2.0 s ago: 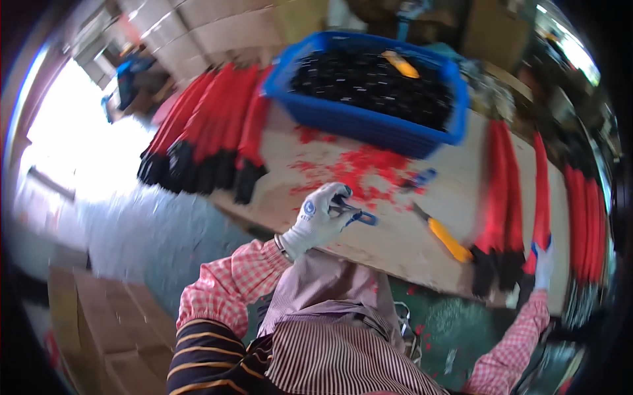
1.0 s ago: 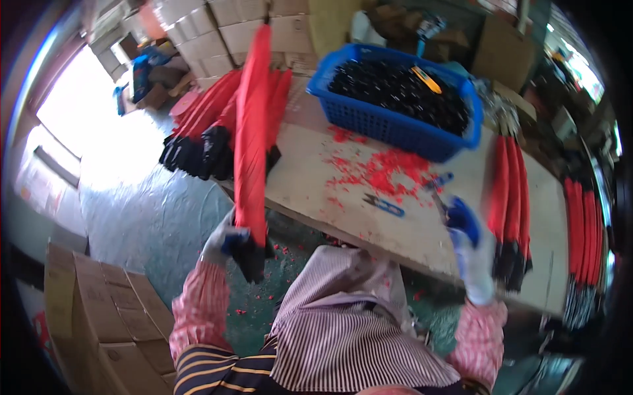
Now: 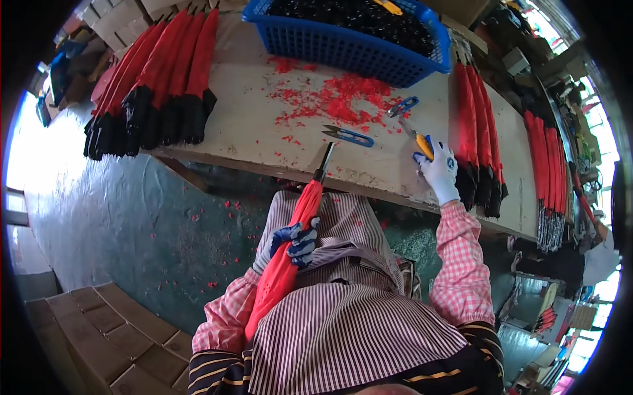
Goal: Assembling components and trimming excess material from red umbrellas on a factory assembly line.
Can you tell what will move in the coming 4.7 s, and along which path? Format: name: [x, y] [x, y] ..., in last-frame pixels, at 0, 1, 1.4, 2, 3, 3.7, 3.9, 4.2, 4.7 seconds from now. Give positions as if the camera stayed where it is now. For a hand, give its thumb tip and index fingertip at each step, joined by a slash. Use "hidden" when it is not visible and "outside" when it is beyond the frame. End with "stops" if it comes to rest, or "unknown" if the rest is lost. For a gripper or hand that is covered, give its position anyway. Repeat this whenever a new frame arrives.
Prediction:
red folded umbrella: [292, 242] [268, 236] [274, 241] [277, 241] [284, 239] [285, 236] [283, 234] [290, 234] [293, 239]
yellow-handled knife: [422, 144] [362, 198] [361, 193] [362, 193] [358, 193] [355, 192] stops
left hand: [297, 234]/[316, 233] [304, 235]/[307, 239] [311, 237]/[304, 220] [317, 231]/[314, 225] [321, 236]/[308, 226] [318, 228]/[307, 215] [298, 210]/[313, 219] [323, 233]/[310, 223] [321, 232]/[323, 230]
right hand: [424, 160]/[435, 145] [347, 206]/[341, 189] [344, 204]/[344, 189] [349, 207]/[351, 192] [349, 205]/[351, 190] [353, 206]/[354, 189] [353, 208]/[354, 190] [353, 207]/[354, 188] [358, 204]/[359, 189]

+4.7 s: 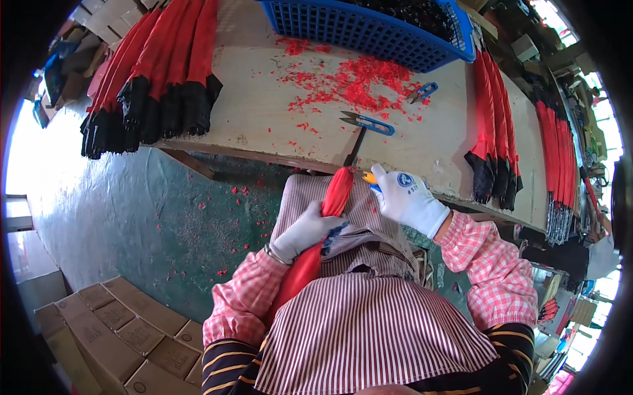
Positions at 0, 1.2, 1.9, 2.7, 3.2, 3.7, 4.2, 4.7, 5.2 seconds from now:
red folded umbrella: [315, 237] [330, 221] [323, 248] [334, 257] [332, 265] [333, 268] [334, 264] [333, 263] [333, 256]
blue thread snips: [369, 123] [369, 123] [369, 123] [386, 127] [406, 273] [402, 284] [400, 282] [401, 283] [395, 276]
yellow-handled knife: [371, 179] [451, 149] stops
left hand: [341, 226]/[341, 222] [308, 238]/[322, 244] [310, 282]/[335, 268] [356, 280]/[358, 260] [352, 287]/[358, 271] [352, 292]/[360, 280] [352, 290]/[359, 277] [351, 290]/[359, 276] [351, 284]/[359, 270]
right hand: [380, 196]/[381, 180] [371, 217]/[379, 174] [383, 193]/[385, 172] [391, 141]/[395, 131] [411, 297]/[392, 277] [407, 298]/[385, 284] [407, 293]/[386, 287] [410, 293]/[392, 288] [406, 282]/[389, 279]

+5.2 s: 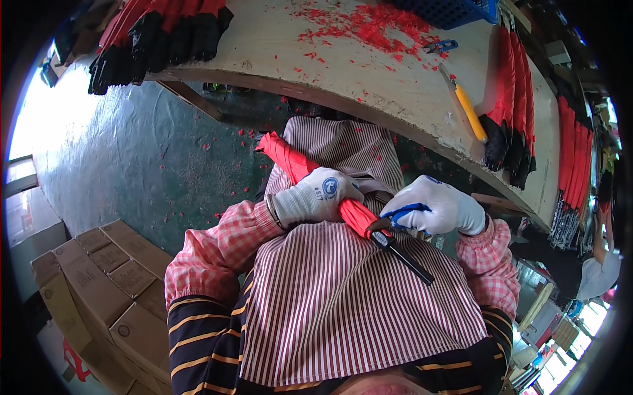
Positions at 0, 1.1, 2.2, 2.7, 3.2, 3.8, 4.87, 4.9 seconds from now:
red folded umbrella: [328, 193] [276, 93] [328, 181] [346, 178] [386, 238] [386, 160] [381, 159] [377, 165]
blue thread snips: [393, 221] [387, 56] stops
black plastic tip cap: hidden hidden [469, 24] [459, 115] [524, 200] [474, 120] [474, 130] [475, 138]
left hand: [344, 227]/[354, 213] [253, 61]/[326, 67] [367, 151]/[387, 157] [394, 177]/[371, 125] [434, 229]/[429, 221] [407, 177]/[404, 136] [396, 172]/[378, 133] [391, 176]/[376, 138]
right hand: [404, 228]/[385, 222] outside [495, 39]/[468, 15] [480, 135]/[448, 91] [535, 240]/[480, 143] [463, 150]/[449, 108] [476, 177]/[445, 120] [481, 184]/[449, 121]

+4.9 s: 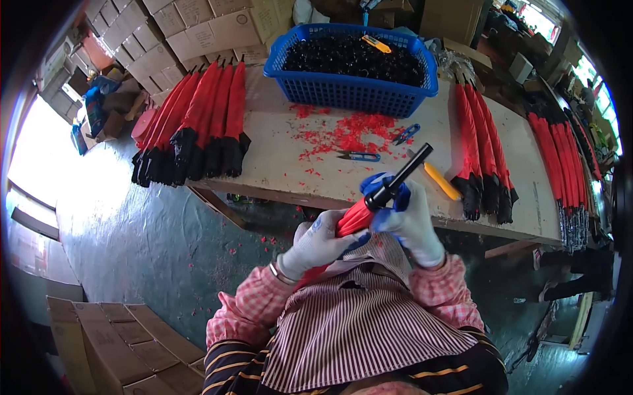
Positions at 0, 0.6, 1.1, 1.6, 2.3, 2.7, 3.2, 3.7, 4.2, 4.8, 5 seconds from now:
red folded umbrella: [340, 231] [340, 235] [346, 227] [343, 238] [350, 224] [362, 103] [522, 155] [498, 150] stops
red folded umbrella: hidden hidden hidden hidden hidden hidden [239, 105] [230, 110] [222, 130] [325, 209] [313, 245]
black plastic tip cap: [378, 197] [378, 204] [381, 197] [385, 208] [395, 185] outside hidden hidden hidden hidden hidden
left hand: [359, 239]/[347, 219] [358, 248]/[347, 224] [367, 242]/[358, 218] [361, 245]/[355, 230] [372, 233]/[376, 232] [400, 26]/[415, 41] [254, 165]/[248, 157] [252, 151]/[230, 141] [203, 166]/[210, 165] [265, 313]/[272, 276] [305, 234]/[319, 218]
right hand: [377, 218]/[369, 194] [378, 230]/[368, 187] [373, 222]/[382, 173] [384, 215]/[379, 175] [400, 204]/[395, 155] [369, 252]/[385, 191] [524, 183]/[534, 172] [517, 165]/[520, 157] [463, 151]/[465, 133] [295, 250]/[286, 230] [292, 301]/[280, 295]

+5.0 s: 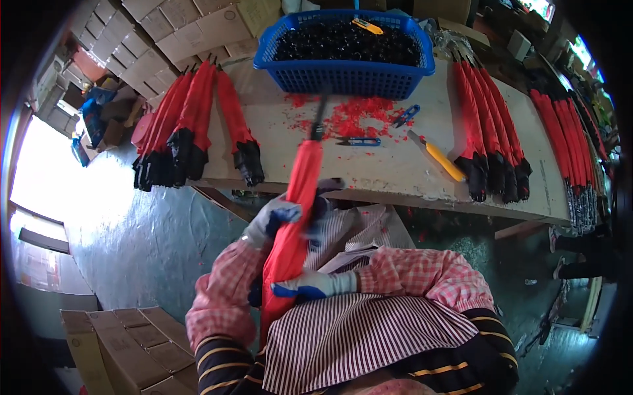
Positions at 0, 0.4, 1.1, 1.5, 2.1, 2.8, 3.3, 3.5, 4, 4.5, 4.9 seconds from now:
red folded umbrella: [294, 227] [317, 235] [310, 221] [320, 223] [322, 231] [321, 234] [317, 234] [313, 236] [321, 229] [320, 234] [306, 229]
yellow-handled knife: [440, 158] [431, 152] [372, 202] [375, 202] [376, 201] [376, 201] [376, 202] [376, 200] [372, 202] [365, 193] [424, 154]
left hand: [294, 217]/[311, 201] [337, 224]/[336, 234] [339, 232]/[345, 230] [350, 240]/[338, 220] [351, 235]/[346, 224] [352, 235]/[345, 223] [348, 226]/[346, 225] [335, 216]/[345, 223] [350, 227]/[350, 223] [349, 235]/[341, 224] [334, 236]/[326, 224]
right hand: [284, 287]/[273, 281] [435, 165]/[442, 149] [371, 211]/[365, 195] [374, 212]/[374, 197] [378, 211]/[379, 198] [379, 211]/[381, 200] [380, 213]/[382, 199] [380, 213]/[381, 199] [378, 213]/[380, 199] [374, 206]/[375, 190] [427, 170]/[432, 153]

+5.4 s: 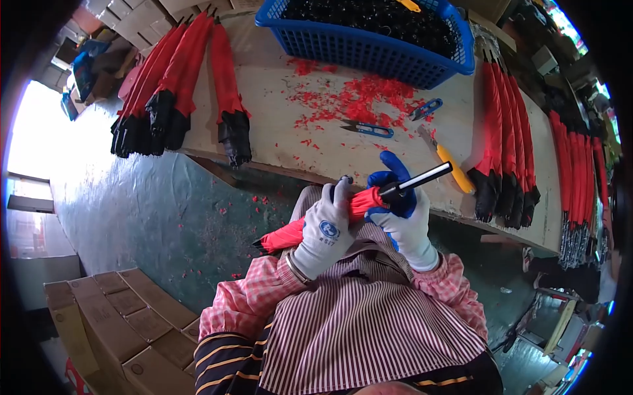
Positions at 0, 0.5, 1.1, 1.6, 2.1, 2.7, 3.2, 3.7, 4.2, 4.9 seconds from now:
red folded umbrella: [331, 217] [344, 223] [320, 250] [319, 243] [322, 246] [317, 237] [322, 200] [316, 196] [314, 212] [335, 237]
yellow-handled knife: [451, 166] [451, 166] [448, 150] [387, 195] [383, 193] [440, 154] stops
left hand: [363, 223]/[346, 187] [353, 248]/[353, 219] [331, 233]/[346, 254] [325, 227]/[345, 248] [343, 236]/[343, 247] [333, 251]/[325, 232] [331, 214]/[330, 200] [329, 209]/[326, 194] [323, 224]/[319, 198] [348, 254]/[339, 231]
right hand: [371, 224]/[381, 172] [390, 209]/[392, 189] [446, 174]/[453, 159] [396, 213]/[394, 196] [396, 216]/[397, 199] [442, 173]/[450, 159] [434, 45]/[439, 35] [420, 36]/[428, 30] [418, 35]/[420, 25] [409, 196]/[398, 173]

